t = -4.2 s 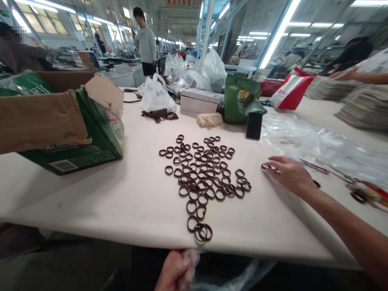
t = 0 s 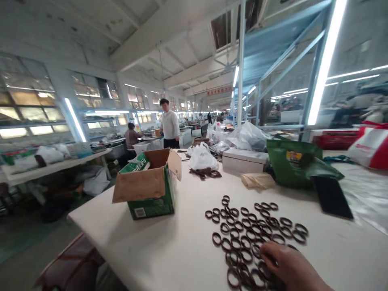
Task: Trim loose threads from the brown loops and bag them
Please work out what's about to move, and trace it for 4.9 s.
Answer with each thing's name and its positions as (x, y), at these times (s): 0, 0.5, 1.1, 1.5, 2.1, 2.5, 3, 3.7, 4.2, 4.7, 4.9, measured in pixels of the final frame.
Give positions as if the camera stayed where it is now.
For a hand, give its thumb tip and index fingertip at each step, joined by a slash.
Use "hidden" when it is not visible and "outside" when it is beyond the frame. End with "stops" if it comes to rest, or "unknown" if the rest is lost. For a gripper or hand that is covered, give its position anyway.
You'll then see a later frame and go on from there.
bunch of brown loops: (252, 238) (259, 243) (246, 245) (258, 266) (253, 271) (248, 263) (248, 263) (250, 265) (249, 255) (247, 244) (247, 244)

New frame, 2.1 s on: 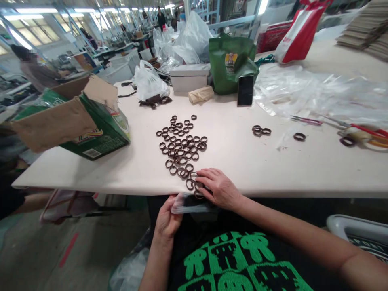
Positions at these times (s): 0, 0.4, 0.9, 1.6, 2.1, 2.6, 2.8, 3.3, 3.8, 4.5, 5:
clear plastic bag: (191, 205) (187, 204) (188, 204) (196, 207) (198, 205) (184, 204) (184, 205) (194, 206) (198, 206) (204, 206) (204, 206)
bunch of brown loops: (183, 150) (181, 148) (181, 148) (181, 148) (184, 145) (182, 139) (182, 139) (182, 139) (182, 139) (181, 140) (182, 147)
right hand: (200, 188)/(195, 180) (198, 203)/(191, 198) (201, 202)/(191, 200) (181, 197)/(175, 184) (183, 191)/(183, 187) (197, 210)/(193, 211) (198, 214)/(194, 216) (208, 196)/(199, 192) (205, 211)/(197, 207) (191, 145)/(187, 137) (196, 174)/(192, 163)

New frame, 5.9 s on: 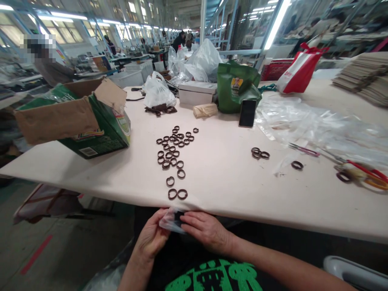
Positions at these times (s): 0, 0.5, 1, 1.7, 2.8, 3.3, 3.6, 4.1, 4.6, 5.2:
clear plastic bag: (173, 221) (174, 225) (193, 224) (190, 226) hidden hidden hidden (187, 224) (190, 226) (174, 222)
bunch of brown loops: (174, 152) (174, 152) (174, 152) (174, 152) (174, 152) (174, 152) (176, 153) (175, 164) (179, 174) (173, 173)
brown loop: hidden (179, 165) (174, 162) (195, 156) (229, 151) (252, 161) stops
right hand: (190, 230)/(182, 227) (189, 228)/(181, 230) (175, 160)/(174, 162) (197, 156)/(195, 158) (233, 155)/(234, 158) (200, 133)/(203, 126) (174, 128)/(175, 126) (180, 160)/(178, 158) (195, 179)/(190, 175) (188, 221)/(182, 215)

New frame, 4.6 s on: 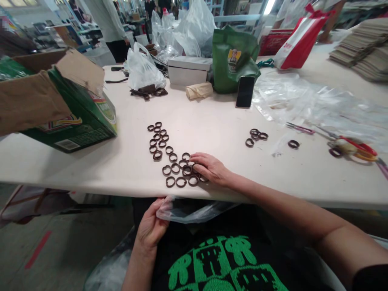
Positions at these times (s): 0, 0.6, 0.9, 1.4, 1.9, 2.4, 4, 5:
clear plastic bag: (191, 212) (175, 210) (172, 210) (179, 209) (181, 213) (192, 210) (178, 212) (181, 213)
bunch of brown loops: (176, 162) (170, 162) (168, 158) (168, 158) (168, 158) (168, 158) (185, 162) (187, 157)
right hand: (194, 166)/(188, 162) (189, 208)/(182, 203) (190, 218)/(183, 215) (188, 205)/(180, 203) unknown

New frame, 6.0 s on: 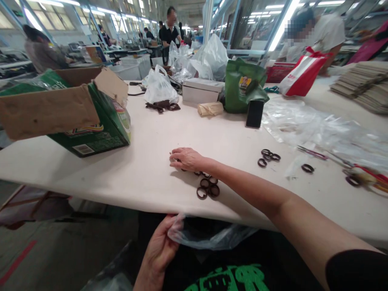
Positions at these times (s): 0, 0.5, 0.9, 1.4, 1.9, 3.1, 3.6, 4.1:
clear plastic bag: (206, 233) (196, 234) (182, 232) (196, 234) (189, 235) hidden hidden (204, 231)
bunch of brown loops: (201, 178) (211, 183) (216, 183) (214, 182) (197, 208) hidden hidden hidden
right hand: (171, 165)/(170, 162) (193, 218)/(188, 206) (198, 236)/(192, 232) (210, 210)/(206, 194) (202, 222)/(197, 213) unknown

